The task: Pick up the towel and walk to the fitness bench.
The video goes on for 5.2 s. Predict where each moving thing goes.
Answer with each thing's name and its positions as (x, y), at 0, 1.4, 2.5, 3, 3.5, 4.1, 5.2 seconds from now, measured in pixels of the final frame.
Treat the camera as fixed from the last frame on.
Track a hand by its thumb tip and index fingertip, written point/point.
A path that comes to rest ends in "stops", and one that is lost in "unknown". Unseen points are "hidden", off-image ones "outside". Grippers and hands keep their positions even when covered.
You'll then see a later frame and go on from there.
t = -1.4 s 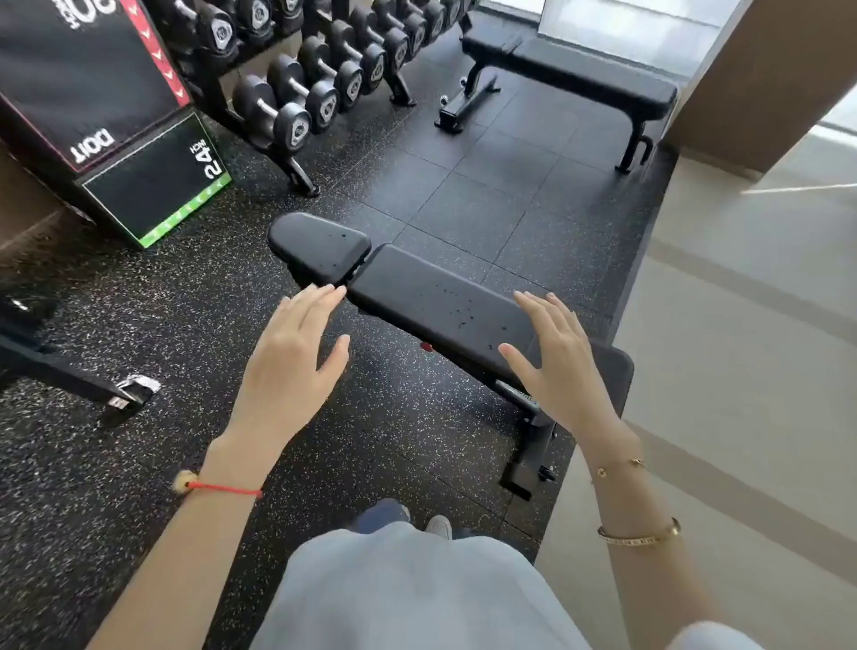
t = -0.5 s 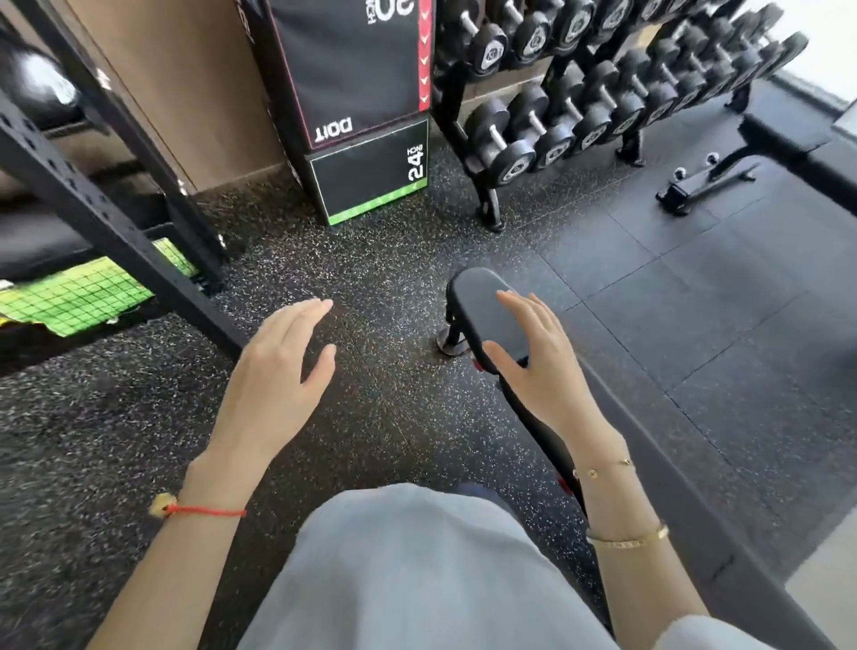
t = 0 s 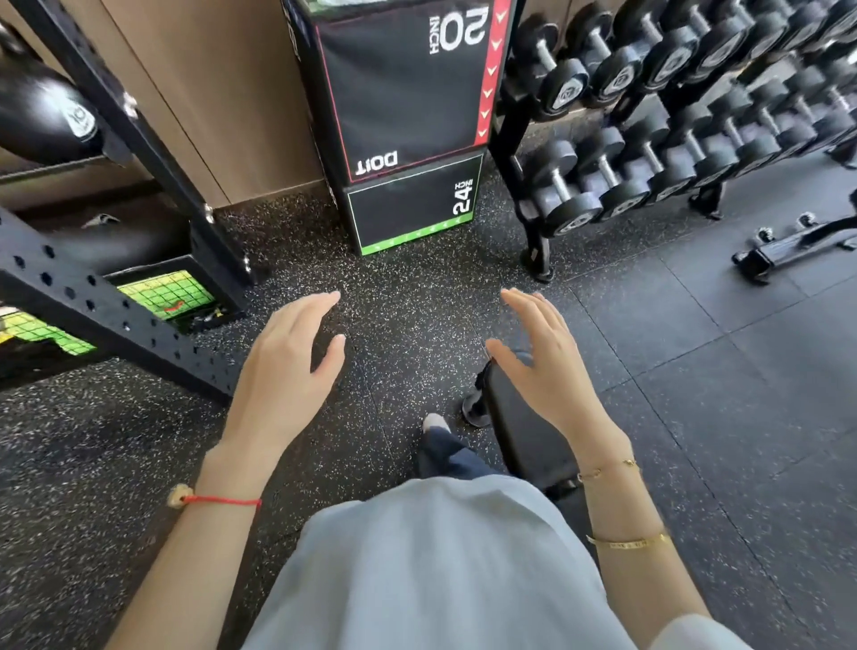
white folded towel: hidden outside outside outside outside (394, 120) (571, 324)
left hand: (337, 337)/(335, 293) outside outside outside outside (379, 88)/(400, 85) (549, 252)/(571, 254)
right hand: (492, 340)/(505, 294) outside outside outside (428, 9)/(438, 2) (421, 157)/(434, 164) (584, 355)/(597, 364)

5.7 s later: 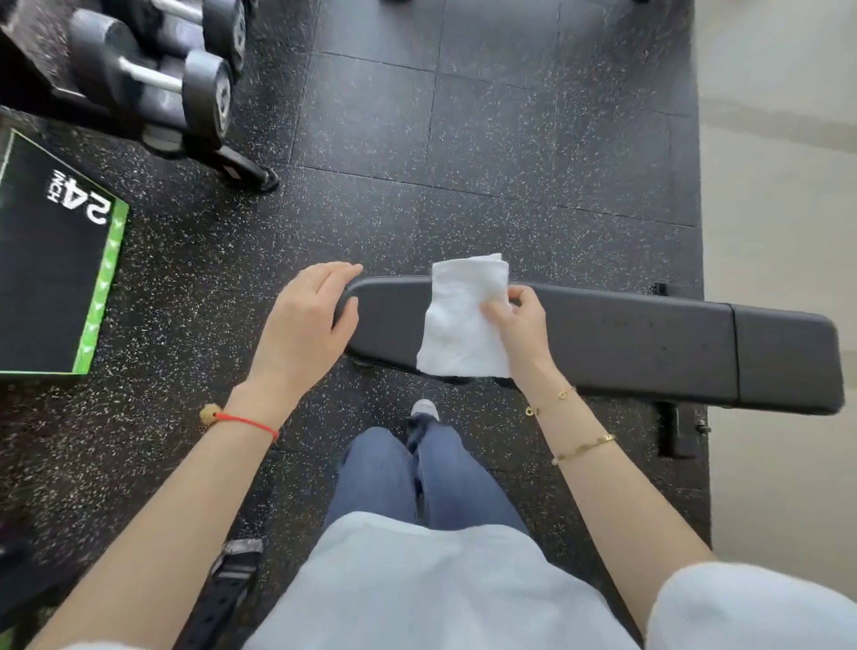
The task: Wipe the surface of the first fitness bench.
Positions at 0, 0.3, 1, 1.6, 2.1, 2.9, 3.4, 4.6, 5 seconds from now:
white folded towel: (465, 318) (452, 300) (461, 324) (453, 329) (450, 304) (448, 338) (426, 308) (445, 314) (457, 303)
left hand: (347, 299)/(352, 268) (373, 312)/(377, 290) (381, 326)/(384, 308) (370, 320)/(366, 300) (366, 323)/(367, 303) (359, 322)/(366, 304) (357, 319)/(361, 299) (374, 315)/(372, 297) (373, 317)/(372, 299)
right hand: (486, 304)/(494, 297) (470, 289)/(472, 285) (438, 327)/(444, 299) (428, 332)/(445, 303) (431, 304)/(434, 281) (435, 343)/(435, 320) (408, 312)/(412, 287) (428, 317)/(426, 293) (441, 302)/(442, 280)

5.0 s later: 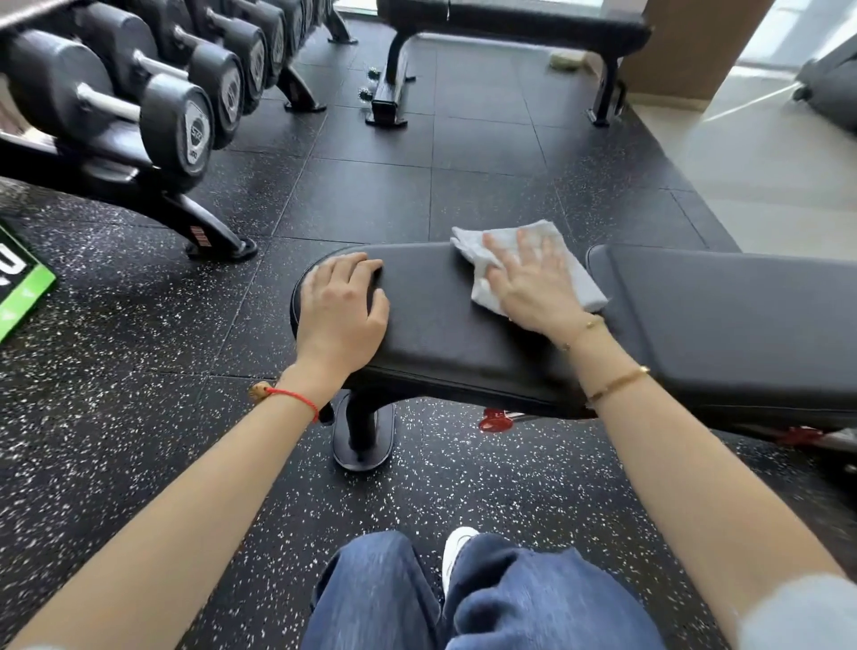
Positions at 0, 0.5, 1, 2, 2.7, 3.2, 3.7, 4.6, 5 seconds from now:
white folded towel: (524, 269) (530, 278) (533, 291) (559, 313) (726, 253) (666, 284) (670, 286) (707, 297) (705, 327)
left hand: (375, 290)/(373, 263) (373, 291)/(372, 264) (373, 291)/(373, 263) (474, 304)/(477, 270) (549, 313)/(538, 285) (542, 312)/(538, 282) (541, 314)/(540, 282) (562, 317)/(548, 285) (559, 315)/(557, 288)
right hand: (495, 267)/(491, 236) (503, 276)/(497, 248) (506, 294)/(493, 273) (555, 325)/(541, 282) (752, 255)/(731, 215) (630, 297)/(613, 261) (642, 298)/(625, 263) (691, 305)/(662, 272) (696, 343)/(663, 306)

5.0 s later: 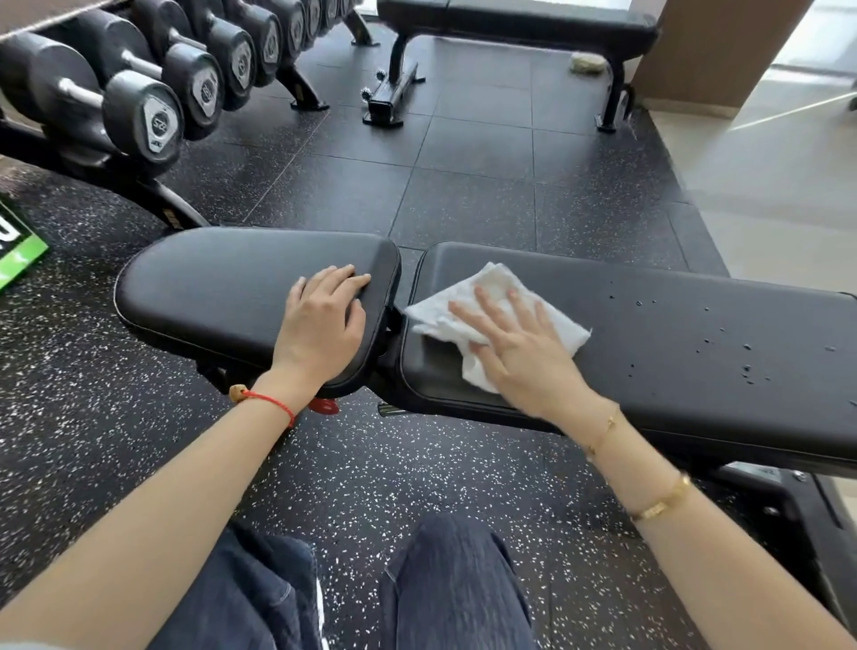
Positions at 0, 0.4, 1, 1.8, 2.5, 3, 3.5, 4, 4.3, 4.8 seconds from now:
white folded towel: (493, 324) (501, 338) (512, 331) (501, 288) (575, 351) (577, 340) (593, 302) (618, 303) (598, 362) (577, 336)
left hand: (353, 301)/(363, 276) (354, 304)/(363, 275) (354, 305)/(362, 276) (357, 302)/(365, 275) (475, 321)/(473, 288) (474, 320)/(474, 288) (474, 321)/(473, 290) stops
right hand: (478, 339)/(457, 300) (480, 357)/(458, 313) (495, 342)/(474, 303) (473, 296)/(464, 260) (551, 364)/(533, 321) (552, 354)/(538, 308) (564, 309)/(555, 273) (587, 305)/(581, 271) (573, 370)/(560, 324) (552, 344)/(542, 301)

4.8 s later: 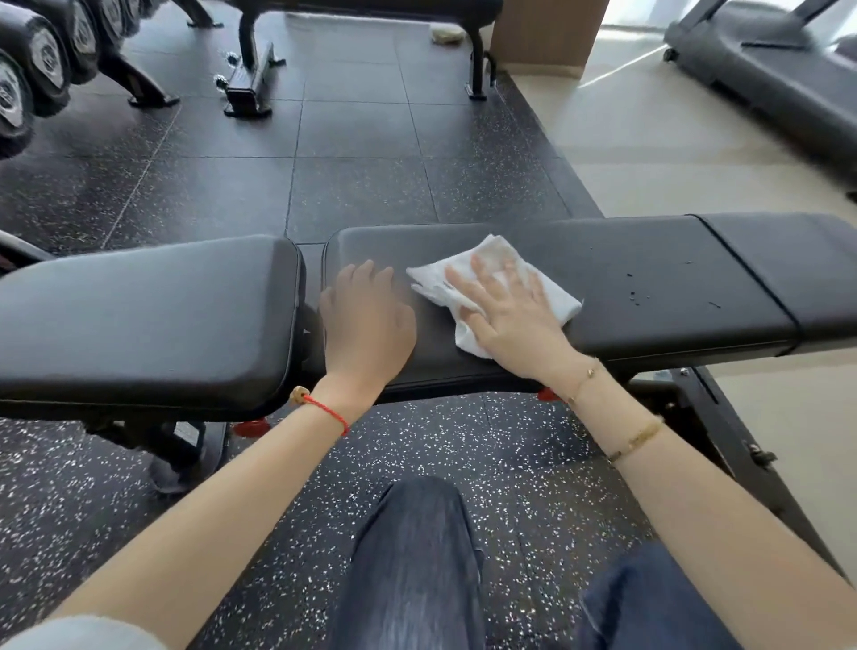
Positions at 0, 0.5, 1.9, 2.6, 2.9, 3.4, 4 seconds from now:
white folded towel: (491, 293) (526, 247) (608, 294) (646, 290) (681, 272) (675, 251) (641, 272)
left hand: (394, 306)/(384, 272) (398, 303)/(392, 277) (496, 296)/(484, 268) (498, 296)/(484, 268) (528, 284)/(517, 265) (543, 288)/(528, 267) (542, 288)/(529, 267)
right hand: (470, 305)/(453, 266) (502, 256)/(485, 229) (595, 313)/(567, 281) (633, 307)/(609, 270) (655, 285)/(638, 252) (651, 261)/(635, 231) (621, 287)/(604, 253)

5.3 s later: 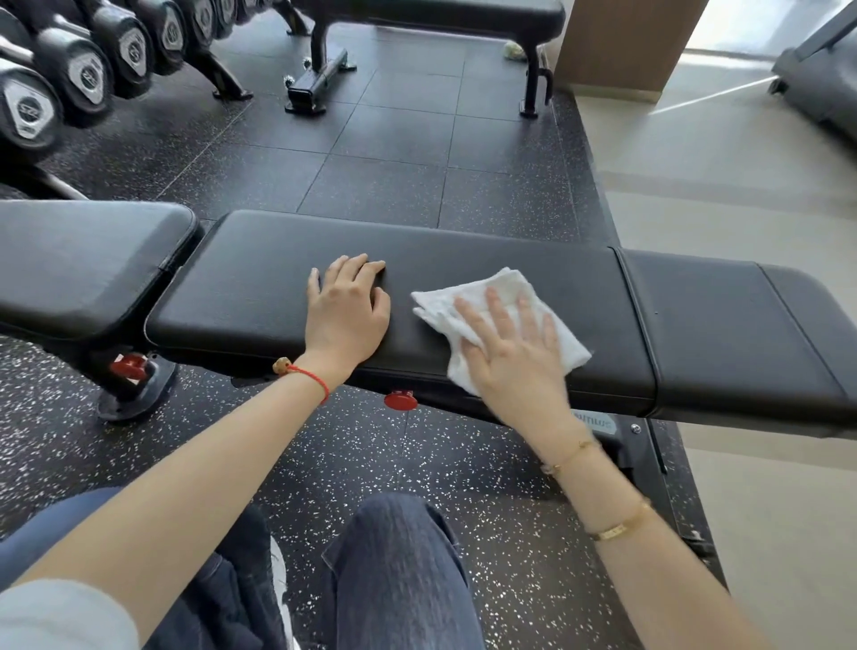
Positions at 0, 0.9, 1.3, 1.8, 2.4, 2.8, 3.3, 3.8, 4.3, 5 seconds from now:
white folded towel: (498, 328) (508, 252) (598, 274) (582, 316) (473, 283) (363, 278) (398, 252) (545, 300) (583, 294) (652, 293)
left hand: (375, 288)/(378, 262) (377, 289)/(380, 263) (377, 289)/(381, 264) (376, 289)/(378, 262) (267, 275)/(266, 251) (263, 274)/(266, 250) (266, 274)/(269, 250) (318, 277)/(317, 248) (500, 301)/(493, 258) (584, 320)/(572, 287)
right hand: (470, 339)/(464, 301) (481, 253)/(479, 226) (578, 281)/(570, 246) (557, 321)/(544, 283) (460, 298)/(438, 267) (343, 296)/(321, 263) (374, 266)/(360, 235) (516, 304)/(510, 270) (555, 295)/(554, 264) (628, 302)/(613, 271)

